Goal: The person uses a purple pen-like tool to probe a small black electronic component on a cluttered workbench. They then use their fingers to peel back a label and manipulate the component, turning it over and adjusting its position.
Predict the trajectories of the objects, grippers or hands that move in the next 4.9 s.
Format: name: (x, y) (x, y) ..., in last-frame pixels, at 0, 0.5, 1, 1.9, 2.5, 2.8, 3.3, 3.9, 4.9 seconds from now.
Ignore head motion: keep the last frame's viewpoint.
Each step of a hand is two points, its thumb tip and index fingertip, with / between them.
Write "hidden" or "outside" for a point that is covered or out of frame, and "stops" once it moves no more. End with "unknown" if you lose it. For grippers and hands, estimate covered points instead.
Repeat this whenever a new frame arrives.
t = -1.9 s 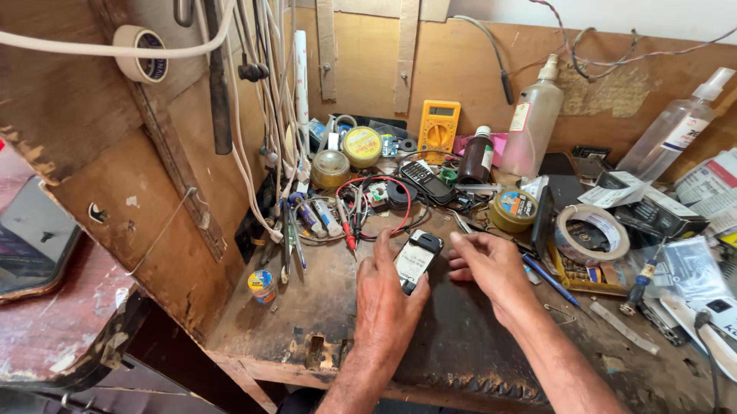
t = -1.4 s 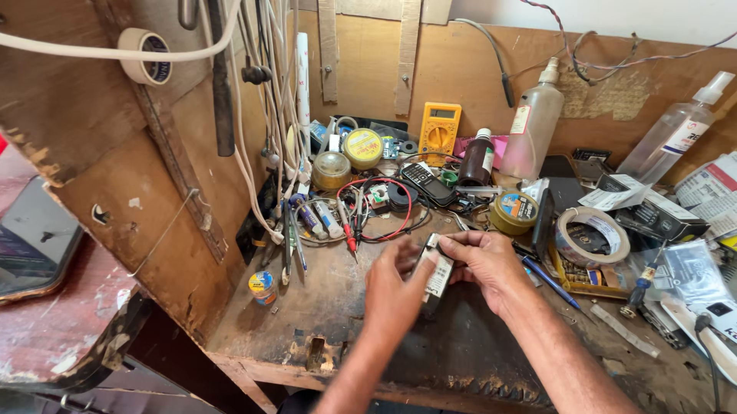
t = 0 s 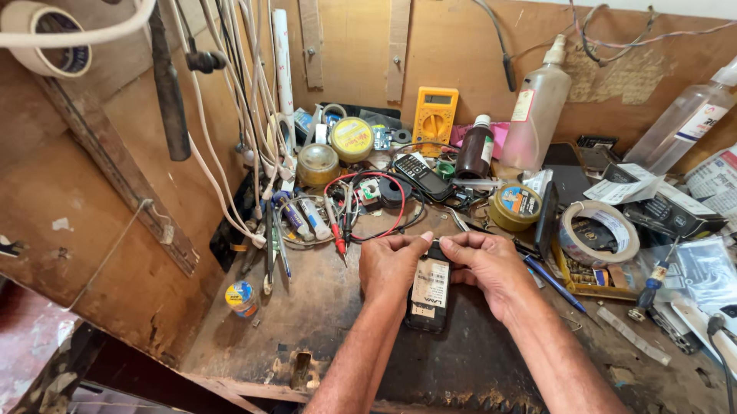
black mobile phone with white label: (430, 287) (429, 286) (431, 280) (434, 283) (428, 279) (425, 281) (425, 279) (424, 266) (422, 233)
small black phone end cover: (434, 250) (433, 249) (435, 244) (425, 247) (429, 243) (427, 245) (429, 243) (417, 231) (421, 231)
left hand: (429, 238)/(423, 244) (427, 239)/(425, 245) (437, 262)/(435, 249) (430, 265)/(429, 243) (421, 228)/(425, 239) (422, 228)/(423, 236) (422, 220)/(421, 236) (405, 216)/(407, 228) (434, 255)/(406, 205)
right hand: (444, 241)/(442, 246) (447, 242)/(441, 246) (453, 240)/(447, 240) (430, 250)/(427, 235) (439, 237)/(436, 240) (437, 237)/(432, 245) (438, 230)/(434, 242) (462, 233)/(450, 226) (445, 247)/(447, 216)

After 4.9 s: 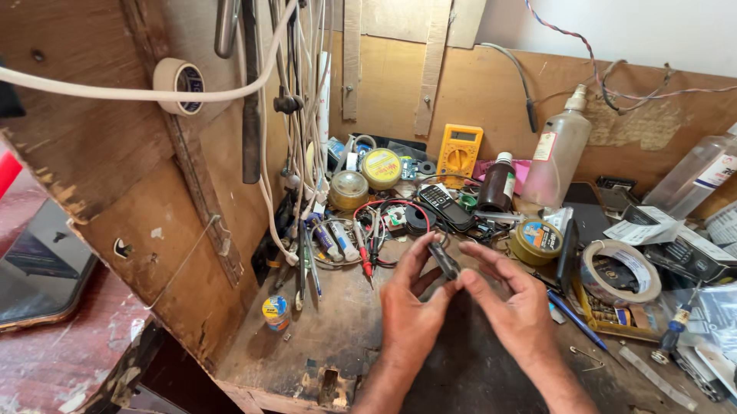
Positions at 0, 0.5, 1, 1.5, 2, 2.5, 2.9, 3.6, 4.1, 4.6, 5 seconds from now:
black mobile phone with white label: (443, 261) (445, 268) (446, 263) (444, 261) (446, 261) (446, 261) (453, 261) (440, 264) (447, 268) (449, 282) (452, 288)
small black phone end cover: (442, 259) (441, 266) (440, 261) (441, 258) (446, 254) (445, 253) (450, 257) (433, 259) (419, 260) (415, 270) (419, 269)
left hand: (455, 283)/(429, 233) (446, 287)/(422, 233) (443, 287)/(418, 230) (438, 286)/(416, 231) (443, 281)/(432, 237) (445, 283)/(428, 234) (450, 285)/(436, 236) (446, 282)/(426, 243) (438, 281)/(416, 245) (419, 293)/(413, 252) (427, 285)/(429, 266)
right hand: (466, 276)/(467, 246) (438, 277)/(444, 252) (448, 283)/(433, 244) (444, 286)/(435, 241) (456, 274)/(458, 242) (456, 274)/(451, 237) (472, 277)/(471, 240) (455, 265)/(448, 239) (460, 292)/(461, 251) (456, 306)/(464, 268) (452, 308)/(467, 272)

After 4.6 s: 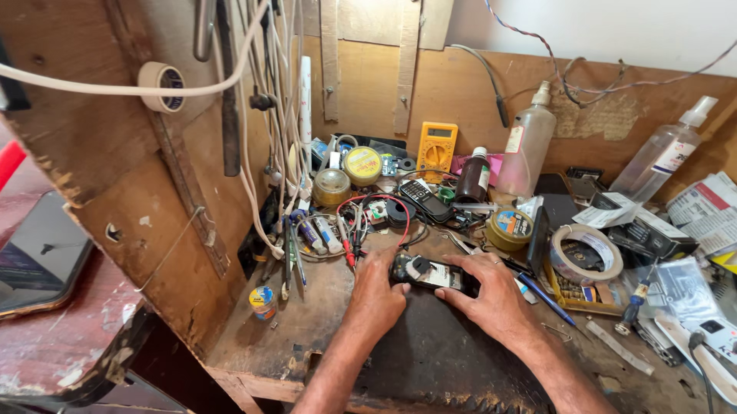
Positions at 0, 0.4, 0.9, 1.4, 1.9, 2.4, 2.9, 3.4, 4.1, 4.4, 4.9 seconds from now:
small black phone end cover: (400, 263) (403, 262) (408, 260) (392, 246) (389, 251) (392, 255) (393, 254) (395, 254) (397, 255) stops
left hand: (404, 285)/(397, 247) (411, 276)/(413, 258) (394, 261)/(400, 248) (382, 253)/(384, 240) (380, 261)/(377, 242) (382, 257)/(376, 239) (381, 256)/(378, 240) (385, 256)/(381, 238) (391, 255)/(389, 243) (390, 255)/(390, 240) (390, 254)/(394, 240)
right hand: (440, 295)/(447, 260) (436, 297)/(449, 263) (435, 295)/(447, 263) (423, 277)/(422, 261) (412, 277)/(411, 261) (417, 257)/(419, 251) (423, 262)/(418, 243) (423, 264)/(419, 253) (418, 259)/(409, 249) stops

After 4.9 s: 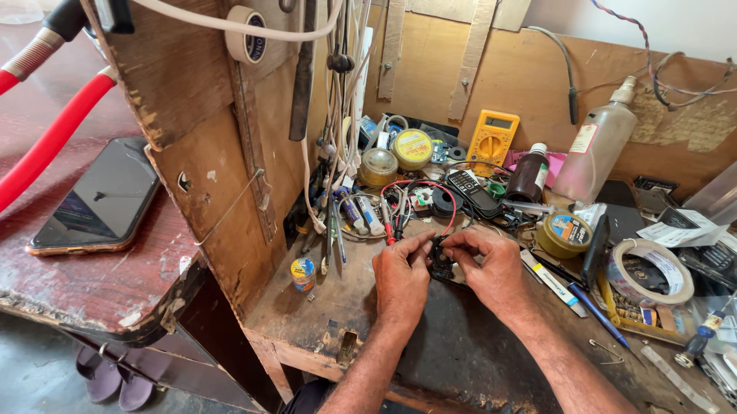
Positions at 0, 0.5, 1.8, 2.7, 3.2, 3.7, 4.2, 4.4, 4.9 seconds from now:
right hand: (451, 252)/(448, 243) (452, 260)/(456, 238) (443, 270)/(462, 244) (443, 262)/(464, 234) (440, 263)/(459, 228) (441, 263)/(454, 222) (446, 268)/(456, 251) (442, 268)/(451, 253) (447, 263)/(450, 250)

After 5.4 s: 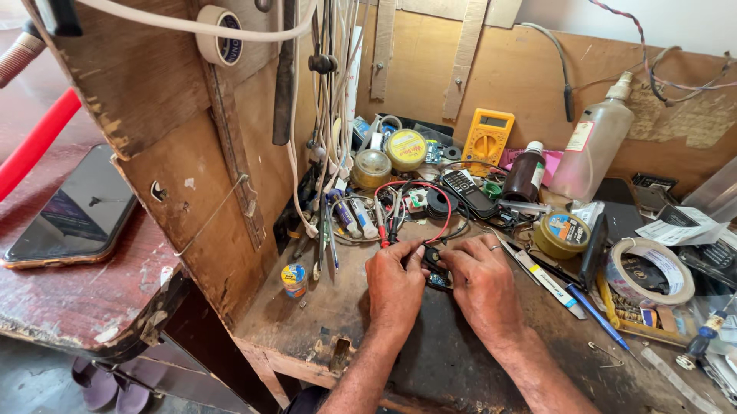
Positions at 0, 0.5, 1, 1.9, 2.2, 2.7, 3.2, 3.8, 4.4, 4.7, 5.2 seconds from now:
black mobile phone with white label: (446, 279) (445, 278) (451, 273) (447, 274) (447, 274) (453, 271) (455, 269) (458, 273) (467, 281) stops
small black phone end cover: (431, 256) (429, 251) (437, 249) (432, 247) (433, 246) (437, 244) (429, 242) (429, 246) (440, 248) (440, 251) (444, 255)
left hand: (421, 246)/(423, 237) (428, 248)/(417, 243) (425, 244)/(424, 231) (430, 247)/(433, 239) (427, 246)/(431, 236) (428, 244)/(432, 229) (427, 244)/(430, 227) (426, 247)/(428, 229) (422, 259)/(433, 244) stops
right hand: (454, 265)/(443, 252) (447, 261)/(442, 249) (454, 249)/(455, 233) (443, 255)/(449, 243) (441, 253)/(447, 239) (454, 250)/(458, 232) (461, 246)/(465, 231) (447, 259)/(450, 244) (446, 241)/(437, 235) (448, 246)/(437, 249) (449, 262)/(445, 259)

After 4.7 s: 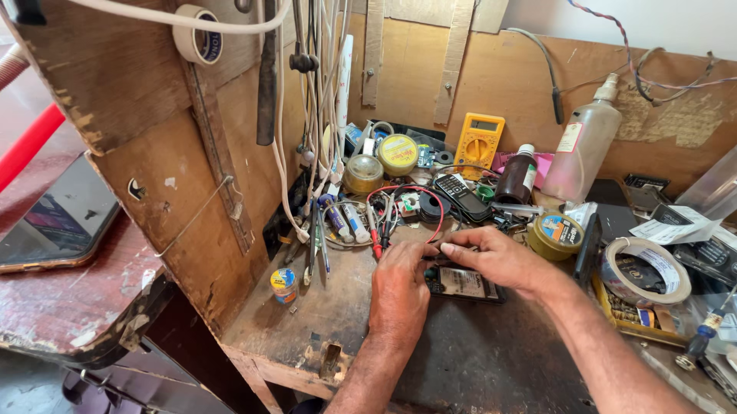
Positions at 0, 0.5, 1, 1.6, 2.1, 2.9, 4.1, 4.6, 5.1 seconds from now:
small black phone end cover: (435, 256) (440, 260) (444, 263) (443, 269) (442, 271) (444, 270) (433, 260) (425, 264) (424, 268)
left hand: (420, 264)/(430, 249) (419, 263)/(431, 253) (424, 258)/(420, 238) (437, 299)/(420, 240) (443, 301)/(415, 237) (448, 305)/(419, 240) (440, 276)/(438, 237) (425, 268)/(417, 257) (420, 262)/(411, 253)
right hand: (443, 251)/(432, 255) (444, 267)/(441, 265) (449, 269)/(458, 273) (448, 277)/(457, 279) (449, 277)/(458, 280) (451, 276)/(459, 280) (446, 264)/(445, 251) (458, 303)/(452, 261) (450, 297)/(463, 262)

